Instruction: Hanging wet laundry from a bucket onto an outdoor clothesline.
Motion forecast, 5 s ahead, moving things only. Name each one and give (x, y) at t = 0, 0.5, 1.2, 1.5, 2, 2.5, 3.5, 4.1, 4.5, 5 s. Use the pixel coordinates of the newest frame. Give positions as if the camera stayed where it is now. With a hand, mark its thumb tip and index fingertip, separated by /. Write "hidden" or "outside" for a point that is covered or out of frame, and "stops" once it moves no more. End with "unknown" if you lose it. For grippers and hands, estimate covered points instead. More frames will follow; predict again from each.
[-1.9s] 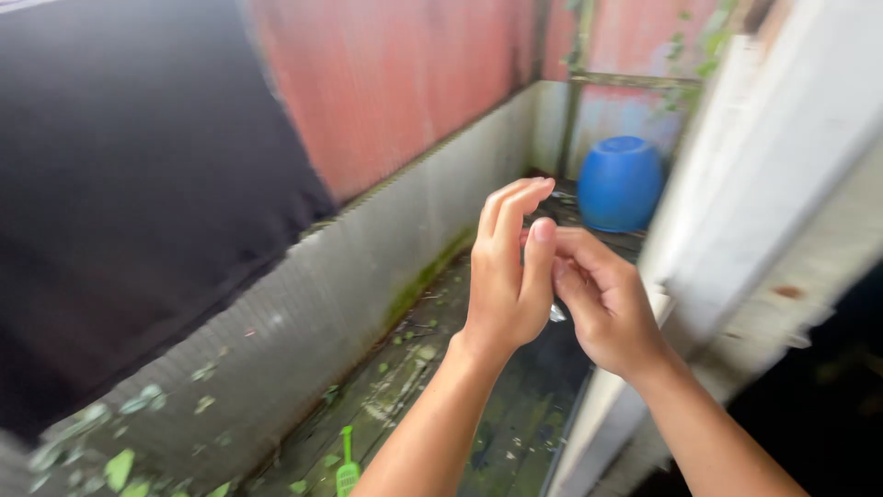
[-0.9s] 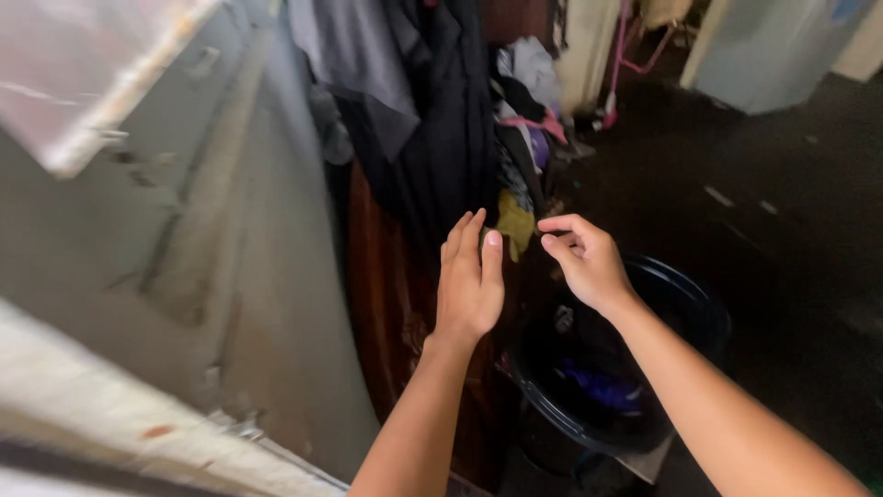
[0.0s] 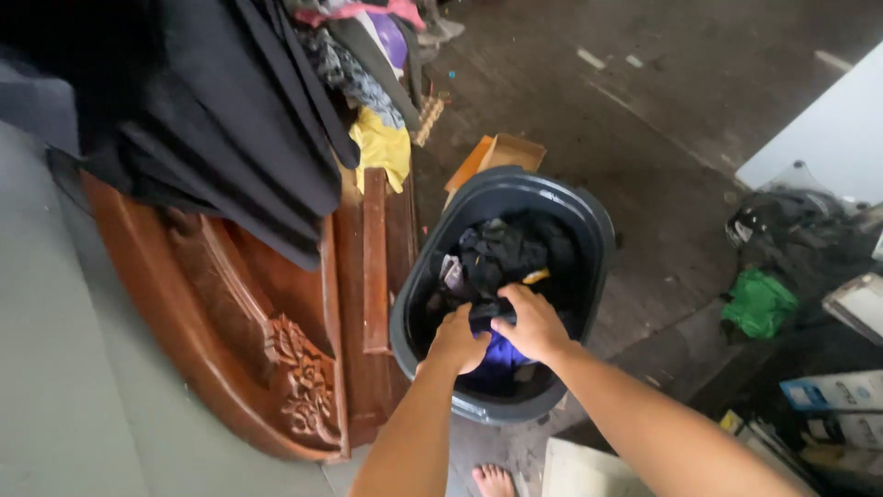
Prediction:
purple shorts with white piping: (504, 351) (494, 349) (482, 305) (425, 327) outside hidden hidden hidden hidden hidden
left hand: (489, 336)/(466, 302) (475, 349)/(464, 328) (438, 265)/(472, 279) (357, 273)/(437, 263) (68, 476)/(85, 429) unknown
right hand: (495, 326)/(502, 295) (493, 352)/(510, 318) (480, 276)/(466, 265) (439, 283)/(413, 265) (151, 494)/(129, 458) unknown

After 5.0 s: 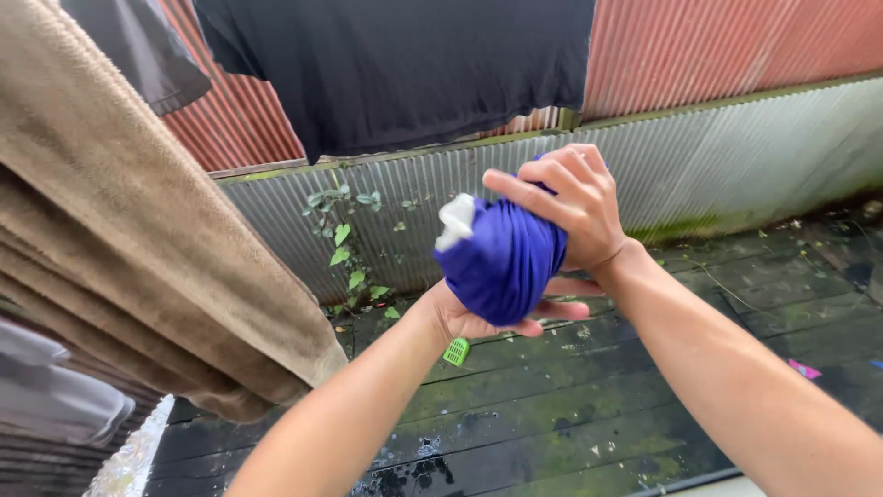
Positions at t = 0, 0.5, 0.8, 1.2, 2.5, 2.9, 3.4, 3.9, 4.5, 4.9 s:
purple shorts with white piping: (502, 257) (509, 250) (501, 272) (483, 236) (538, 201) (533, 216) (525, 284) (487, 263) (429, 273) (387, 273)
left hand: (510, 218)/(581, 247) (471, 273)/(464, 249) (457, 237)/(461, 231) (479, 223)/(471, 177) (535, 239)/(511, 211) (519, 189)/(525, 202) (502, 219)/(522, 285) (442, 241)/(473, 241) (389, 236)/(399, 235) (430, 241)/(420, 256)
right hand: (506, 229)/(492, 180) (496, 250)/(496, 235) (481, 267)/(486, 259) (480, 228)/(474, 229) (522, 203)/(536, 208) (519, 243)/(550, 192) (527, 233)/(530, 203) (504, 258)/(498, 229) (459, 282)/(467, 237) (413, 320)/(429, 261)

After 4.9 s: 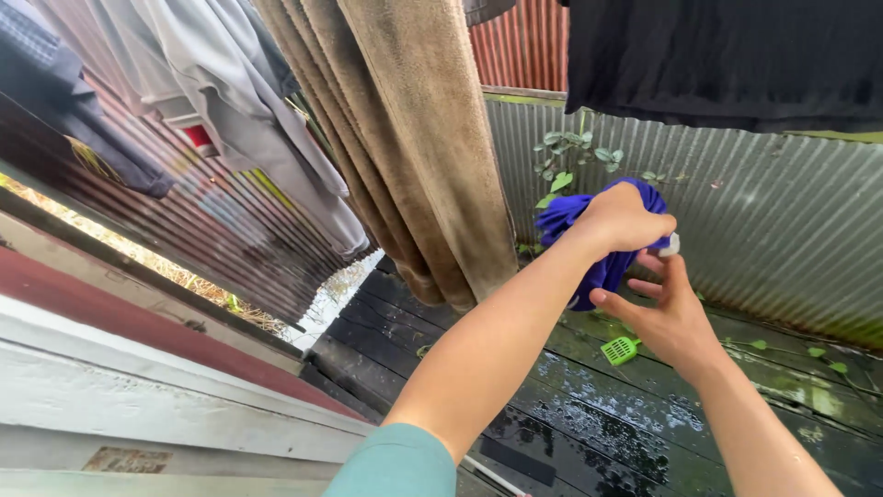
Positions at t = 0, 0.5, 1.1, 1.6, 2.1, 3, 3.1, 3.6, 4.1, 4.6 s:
purple shorts with white piping: (596, 237) (697, 301) (741, 268) (759, 294) (785, 271) (805, 299) (838, 278) outside outside outside
left hand: (665, 226)/(643, 237) (754, 241)/(712, 227) (694, 186)/(672, 175) (615, 180)/(601, 184) (708, 163)/(677, 162) (676, 198)/(662, 190) (693, 159)/(668, 141) (814, 91)/(762, 101) outside outside
right hand: (599, 297)/(651, 246) (688, 275)/(747, 223) outside outside outside outside outside outside unknown

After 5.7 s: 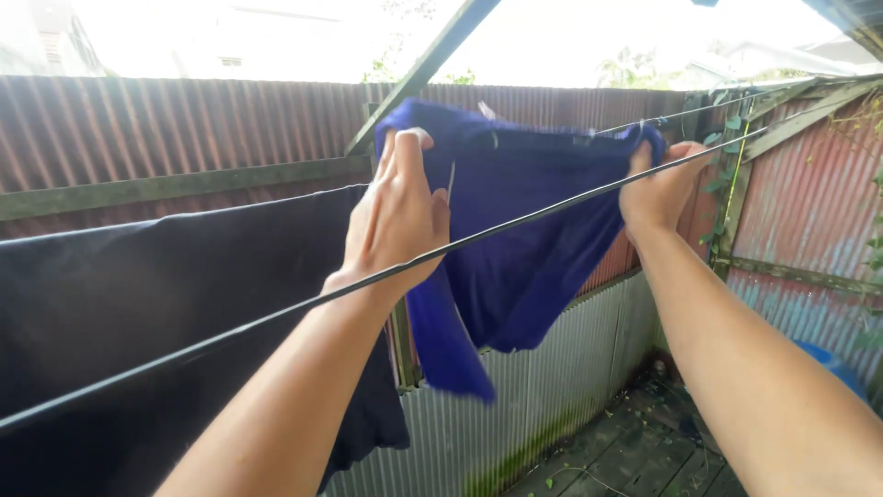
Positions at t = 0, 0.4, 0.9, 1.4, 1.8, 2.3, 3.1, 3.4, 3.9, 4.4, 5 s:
purple shorts with white piping: (510, 235) (498, 248) (482, 271) (495, 254) (465, 257) (492, 244) (479, 271) stops
left hand: (438, 196)/(421, 144) (441, 179)/(387, 120) (435, 210)/(395, 223) (411, 188)/(397, 188) (369, 130)/(354, 131) (408, 206)/(390, 220) (445, 422)/(424, 365) outside outside outside outside
right hand: (644, 141)/(673, 149) (526, 132)/(531, 128) (590, 195)/(582, 192) (591, 161)/(579, 168) (610, 137)/(598, 131) (616, 144)/(617, 153) (547, 359)/(541, 358) outside/(525, 491) outside outside outside

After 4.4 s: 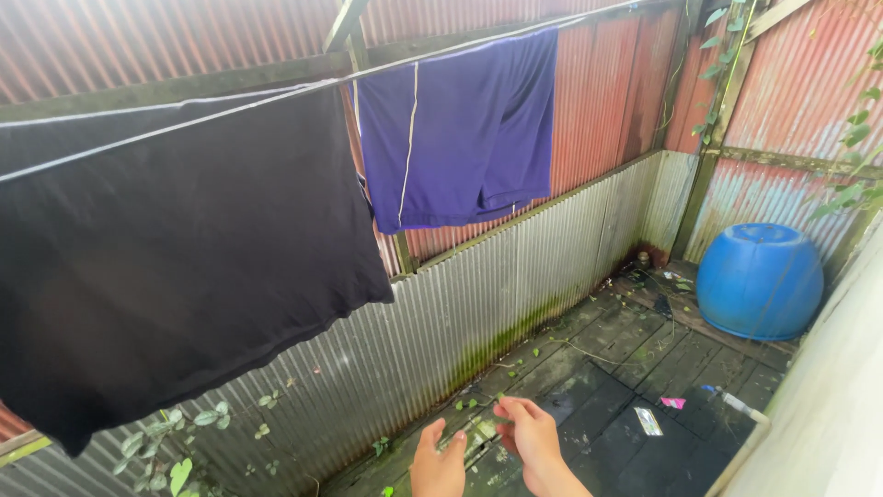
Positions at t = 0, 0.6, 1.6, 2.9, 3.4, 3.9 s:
left hand: (460, 436)/(439, 424) (520, 355)/(521, 332) unknown
right hand: (510, 405)/(501, 404) (543, 344)/(534, 331) unknown

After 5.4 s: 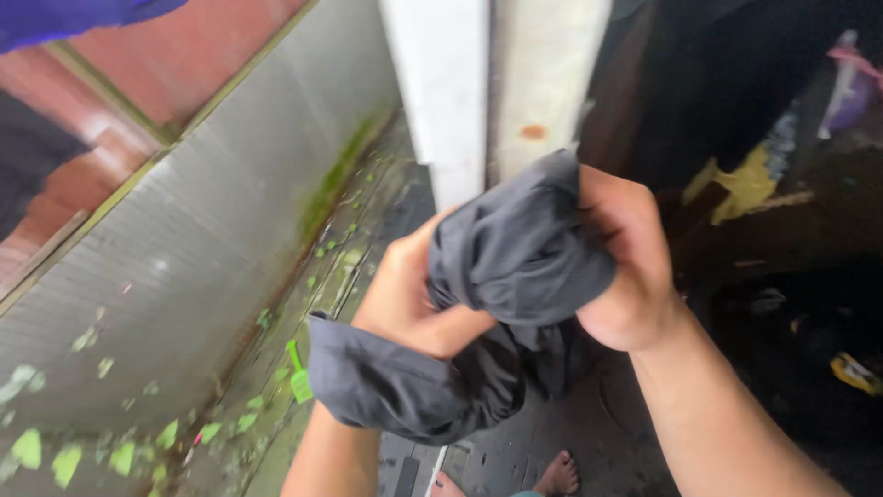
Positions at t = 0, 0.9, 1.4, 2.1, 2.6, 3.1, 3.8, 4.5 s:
black garment: (483, 297) (137, 362) (133, 362) (134, 346) (107, 333) (100, 358) (60, 357) (95, 373)
left hand: (501, 299)/(505, 218) (180, 384)/(117, 341) (36, 374)/(17, 359) (52, 337)/(32, 335) (178, 387)/(117, 376) (34, 452)/(137, 342) (39, 408)/(96, 374) (141, 399)/(105, 415)
right hand: (540, 228)/(522, 226) (71, 302)/(59, 287) (131, 309)/(105, 302) (185, 304)/(155, 287) (70, 305)/(49, 299) (60, 343)/(14, 354) (90, 408)/(57, 290) (128, 364)/(90, 361)

